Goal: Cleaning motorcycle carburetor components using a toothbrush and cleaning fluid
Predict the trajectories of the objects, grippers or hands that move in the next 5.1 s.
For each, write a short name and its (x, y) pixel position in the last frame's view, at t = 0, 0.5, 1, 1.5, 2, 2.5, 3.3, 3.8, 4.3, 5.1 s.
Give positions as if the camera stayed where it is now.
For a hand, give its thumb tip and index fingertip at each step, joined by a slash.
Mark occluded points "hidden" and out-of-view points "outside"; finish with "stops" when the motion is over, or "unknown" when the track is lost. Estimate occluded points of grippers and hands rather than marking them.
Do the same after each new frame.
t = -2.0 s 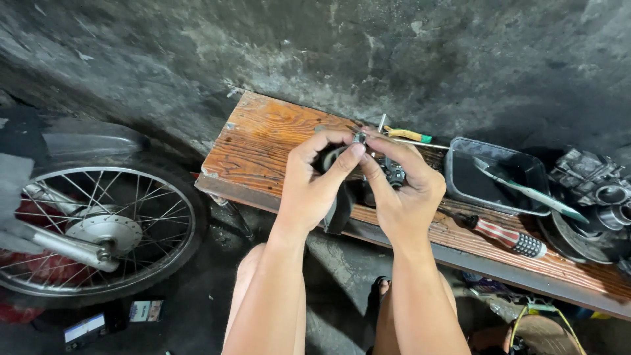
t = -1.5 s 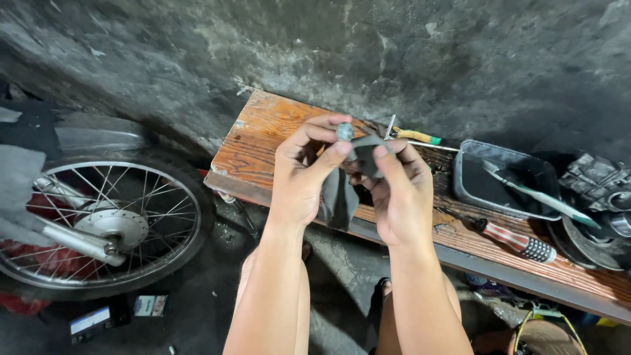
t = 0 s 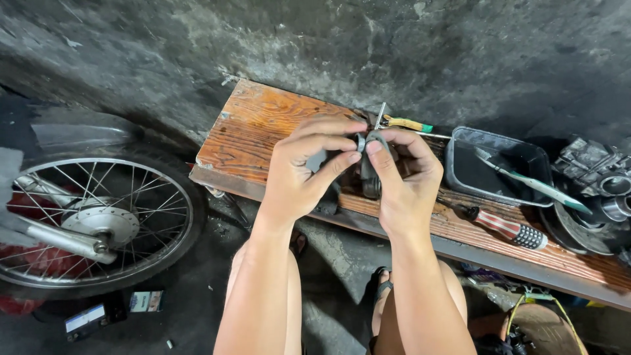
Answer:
small round metal carburetor cap: (360, 143) (361, 138) (362, 142) (342, 131) (307, 102) (452, 163) (482, 161) (479, 162) stops
grey cloth rag: (347, 166) (350, 161) (368, 154) (377, 144) (348, 137) (482, 152) (537, 124) hidden hidden (530, 131)
left hand: (362, 154)/(360, 146) (359, 147)/(359, 141) (361, 150)/(362, 151) (334, 138)/(339, 139) (296, 120)/(307, 105) (444, 172)/(443, 175) (478, 169)/(474, 171) (475, 170)/(469, 173) stops
right hand: (369, 141)/(376, 133) (380, 139)/(383, 132) (381, 140)/(382, 138) (415, 128)/(418, 123) (345, 178)/(367, 120) (490, 148)/(490, 128) (520, 91)/(533, 134) (529, 93)/(515, 142) (526, 106)/(529, 141) (562, 114)/(516, 98)

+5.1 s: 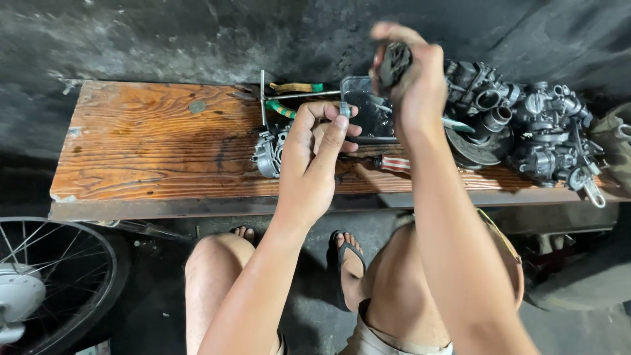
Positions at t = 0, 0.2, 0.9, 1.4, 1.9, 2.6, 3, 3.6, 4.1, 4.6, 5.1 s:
small round metal carburetor cap: (344, 110) (342, 107) (334, 113) (328, 118) (325, 126) (324, 125) (326, 127) (327, 124) (328, 121) (331, 123) (344, 123)
grey cloth rag: (394, 65) (410, 75) (357, 123) (363, 109) (362, 128) (349, 143) (385, 113) (349, 144) (361, 138) (373, 130) (378, 127)
left hand: (340, 121)/(342, 122) (340, 119)/(339, 118) (334, 127)/(340, 121) (322, 128)/(324, 125) (322, 137)/(320, 133) (319, 123)/(326, 133) (313, 124)/(324, 130) (317, 127)/(319, 129) (327, 129)/(321, 124) (333, 133)/(327, 105) (337, 133)/(338, 105)
right hand: (414, 40)/(373, 33) (424, 69)/(412, 44) (345, 131)/(349, 78) (344, 107)/(335, 78) (340, 113)/(331, 102) (315, 133)/(316, 105) (386, 89)/(376, 69) (330, 131)/(335, 123) (332, 125)/(337, 109) (340, 122)/(344, 102) (350, 111)/(348, 105)

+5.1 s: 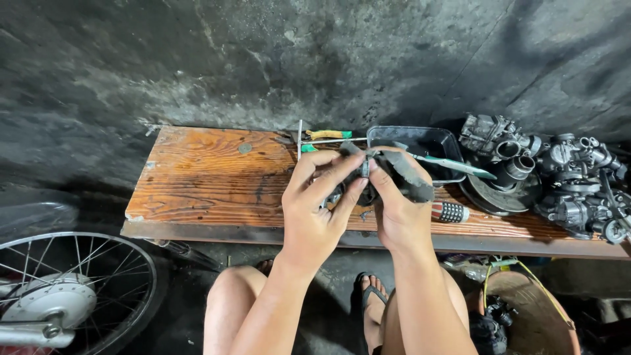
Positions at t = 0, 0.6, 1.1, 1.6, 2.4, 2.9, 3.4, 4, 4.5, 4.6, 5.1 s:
small round metal carburetor cap: (365, 168) (343, 160) (347, 169) (343, 167) (350, 176) (342, 168) (344, 171) (352, 175) (349, 166) (351, 169) (352, 170)
grey cloth rag: (396, 172) (382, 181) (384, 187) (370, 197) (389, 190) (368, 199) (394, 187) (389, 192) (371, 202) (381, 197) (378, 197)
left hand: (359, 176)/(360, 153) (341, 168)/(341, 144) (347, 179)/(347, 157) (342, 177)/(345, 153) (352, 186)/(350, 165) (346, 179)/(342, 159) (342, 179)/(341, 158) (352, 185)/(351, 169) (349, 174)/(346, 159) (351, 177)/(349, 162) (351, 178)/(353, 161)
right hand: (372, 157)/(371, 152) (362, 172)/(360, 170) (368, 177)/(361, 186) (357, 174)/(353, 169) (366, 185)/(365, 180) (353, 177)/(348, 168) (375, 171)/(370, 163) (363, 189)/(361, 181) (361, 177)/(356, 172) (354, 187)/(356, 178) (363, 176)/(366, 171)

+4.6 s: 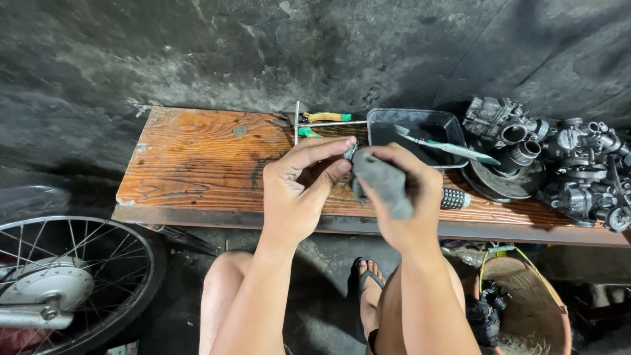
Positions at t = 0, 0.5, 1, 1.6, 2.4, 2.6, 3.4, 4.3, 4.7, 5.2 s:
small round metal carburetor cap: (350, 152) (352, 154) (345, 156) (338, 156) hidden hidden (234, 158) (222, 141) (343, 137) (340, 172)
grey cloth rag: (382, 182) (378, 182) (397, 158) (369, 157) (281, 163) (263, 165) (209, 172) (145, 160) (182, 155) (205, 157)
left hand: (350, 161)/(348, 144) (350, 162)/(352, 144) (339, 153)/(347, 139) (344, 158)/(341, 141) (262, 152)/(254, 143) (268, 166)/(263, 158) (233, 165)/(225, 145) (162, 166)/(150, 136) (190, 163)/(171, 132) (249, 159)/(215, 134)
right hand: (353, 171)/(355, 162) (363, 160)/(366, 155) (378, 143)/(400, 137) (349, 153)/(350, 134) (325, 149)/(286, 141) (274, 166)/(277, 154) (247, 162)/(241, 141) (226, 144)/(225, 135) (343, 140)/(347, 129) (338, 183)/(340, 163)

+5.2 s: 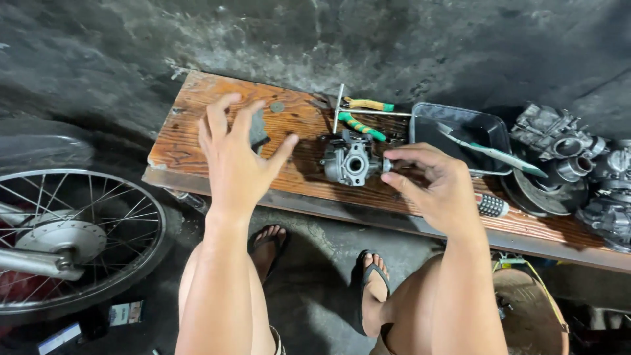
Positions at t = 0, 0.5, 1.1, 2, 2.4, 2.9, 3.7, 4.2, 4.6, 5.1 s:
left hand: (294, 139)/(264, 107) (362, 193)/(360, 127) (358, 185)/(362, 136) (356, 187)/(364, 137) (356, 186)/(363, 137) (355, 186)/(363, 138) (360, 186)/(365, 137) (359, 186)/(363, 137) stops
right hand: (383, 176)/(388, 156) (384, 173)/(388, 153) (384, 171)/(387, 152) (380, 168)/(386, 151) (379, 161)/(387, 163) (389, 157)/(391, 186) (381, 169)/(384, 152) (378, 169)/(386, 157) (379, 159)/(386, 170) (382, 163)/(389, 174)

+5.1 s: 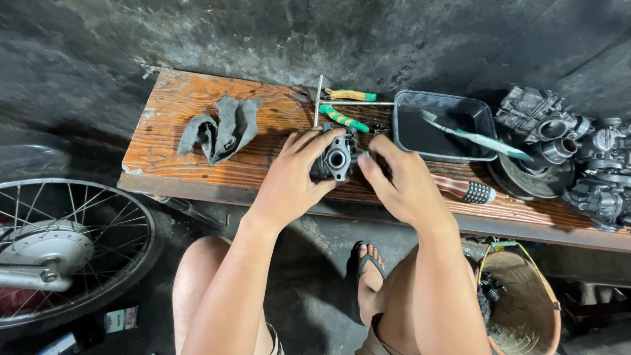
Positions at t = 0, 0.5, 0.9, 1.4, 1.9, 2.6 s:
right hand: (363, 156)/(371, 166) (369, 154)/(373, 158) (359, 165)/(372, 155) (368, 155)/(370, 163) (359, 161)/(367, 159) (359, 149)/(381, 178)

